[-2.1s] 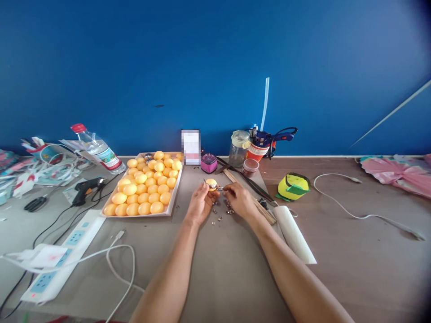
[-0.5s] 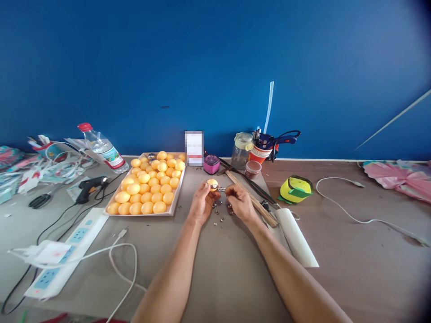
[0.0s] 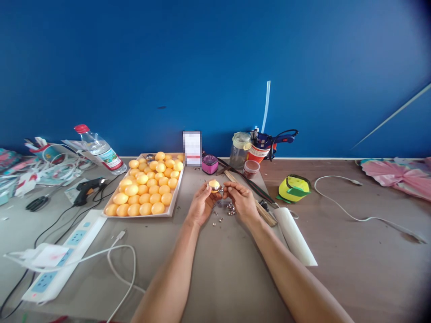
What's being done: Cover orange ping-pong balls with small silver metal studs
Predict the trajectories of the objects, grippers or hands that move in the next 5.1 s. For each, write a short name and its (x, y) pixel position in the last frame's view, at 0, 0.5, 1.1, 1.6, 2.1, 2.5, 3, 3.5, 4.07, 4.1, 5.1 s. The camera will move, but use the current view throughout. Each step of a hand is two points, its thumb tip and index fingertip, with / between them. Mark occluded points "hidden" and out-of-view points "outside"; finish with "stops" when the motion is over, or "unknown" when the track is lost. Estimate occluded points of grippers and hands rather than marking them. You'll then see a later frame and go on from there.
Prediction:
orange ping-pong ball with studs: (214, 185) (217, 187) (217, 188) (219, 189) (210, 184) (206, 184) (199, 184) (198, 189) (197, 190) (197, 190) (196, 185)
wooden-handled hammer: (255, 202) (255, 202) (255, 202) (255, 202) (255, 202) (244, 188) hidden (179, 309) (179, 293) (178, 292) hidden
left hand: (212, 186)/(215, 183) (214, 189)/(218, 184) (215, 189)/(220, 185) (214, 188)/(221, 188) (208, 186)/(211, 179) (206, 186)/(205, 175) (195, 184)/(198, 180) (194, 184)/(196, 183) (191, 184)/(197, 183) (191, 183)/(197, 183) (191, 183)/(194, 174)
right hand: (228, 187)/(224, 184) (224, 191)/(225, 192) (222, 192)/(224, 193) (230, 185)/(232, 189) (241, 193)/(242, 186) (243, 190)/(242, 190) (231, 187)/(227, 188) (225, 207)/(225, 212) (226, 212)/(225, 214) (226, 213)/(225, 214) (232, 212)/(231, 215)

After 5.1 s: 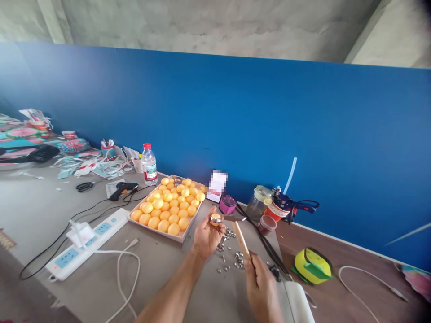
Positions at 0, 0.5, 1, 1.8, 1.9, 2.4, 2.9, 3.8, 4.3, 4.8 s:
wooden-handled hammer: (247, 256) (246, 254) (241, 254) (246, 254) (244, 254) (251, 254) (253, 255) (253, 254) (257, 254) (252, 253)
left hand: (212, 215)/(216, 208) (216, 218)/(218, 210) (218, 220)/(218, 213) (218, 221)/(219, 211) (218, 221)/(220, 211) (216, 218)/(220, 212) (212, 214)/(220, 215) (219, 218)/(222, 213) stops

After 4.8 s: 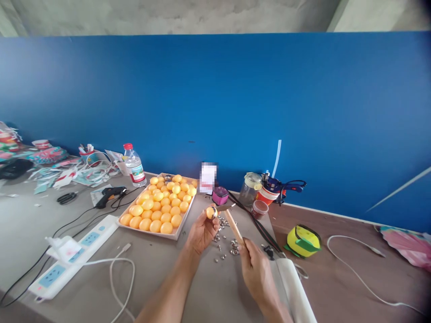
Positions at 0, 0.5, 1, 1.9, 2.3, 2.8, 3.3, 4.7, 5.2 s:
orange ping-pong ball with studs: (211, 213) (214, 214) (210, 215) (215, 215) (212, 214) (211, 217) (213, 216) (219, 218) (214, 217)
wooden-handled hammer: (241, 242) (246, 242) (240, 243) (246, 240) (242, 242) (236, 244) (253, 237) (260, 254) (260, 254)
left hand: (210, 210)/(214, 206) (209, 210)/(214, 208) (208, 210)/(213, 209) (214, 214)/(216, 207) (209, 210)/(212, 206) (208, 209)/(213, 206) (213, 212)/(212, 203) (219, 214)/(223, 213) (211, 212)/(216, 212)
right hand: (242, 246)/(240, 253) (244, 244)/(242, 253) (241, 245)/(240, 255) (246, 244)/(245, 256) (240, 246)/(239, 255) (239, 247)/(238, 256) (256, 241)/(255, 233) (242, 239)/(238, 240) (241, 235)/(236, 233)

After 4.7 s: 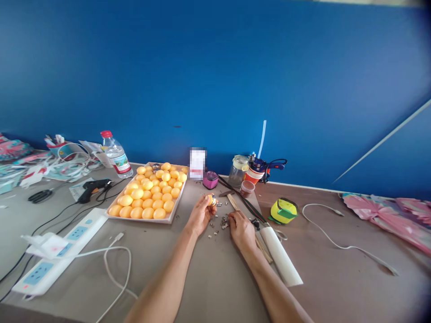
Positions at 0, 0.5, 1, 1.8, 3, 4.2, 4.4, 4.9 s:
orange ping-pong ball with studs: (209, 200) (205, 200) (200, 199) (207, 197) stops
left hand: (209, 196)/(213, 195) (202, 195)/(206, 195) (198, 196)/(201, 190) (206, 197)/(204, 190) (210, 199)/(207, 194) stops
right hand: (232, 216)/(228, 218) (230, 212)/(226, 212) (216, 196)/(216, 200) (221, 197)/(220, 197) (219, 199)/(219, 199) (213, 201)/(213, 202) stops

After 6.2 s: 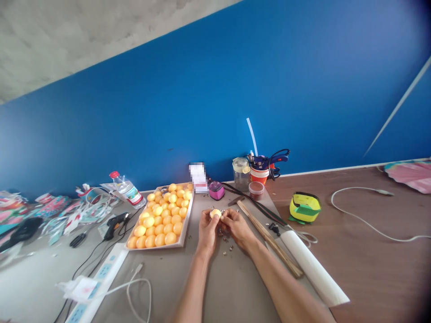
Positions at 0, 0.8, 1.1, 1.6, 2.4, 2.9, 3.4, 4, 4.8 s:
left hand: (217, 215)/(214, 212) (206, 209)/(209, 209) (206, 209)/(209, 209) (206, 209)/(208, 209) (206, 209)/(209, 209) (207, 210)/(210, 209) (212, 211)/(213, 209) stops
right hand: (219, 215)/(224, 219) (221, 224)/(221, 220) (227, 219)/(224, 221) (222, 220)/(223, 218) (224, 221)/(223, 220) (226, 216)/(222, 217) (223, 212)/(224, 211) (226, 208)/(224, 209) (220, 212)/(221, 216)

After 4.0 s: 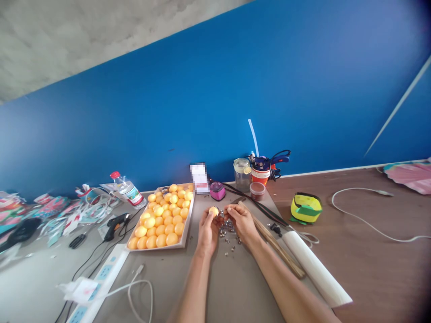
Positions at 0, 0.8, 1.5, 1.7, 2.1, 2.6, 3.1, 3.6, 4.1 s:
right hand: (228, 208)/(226, 209) (222, 213)/(223, 216) (222, 214)/(223, 216) (221, 215)/(224, 216) (221, 214)/(226, 213) (224, 223)/(223, 221) (228, 216)/(226, 220) (230, 213)/(224, 213) (228, 210)/(224, 213)

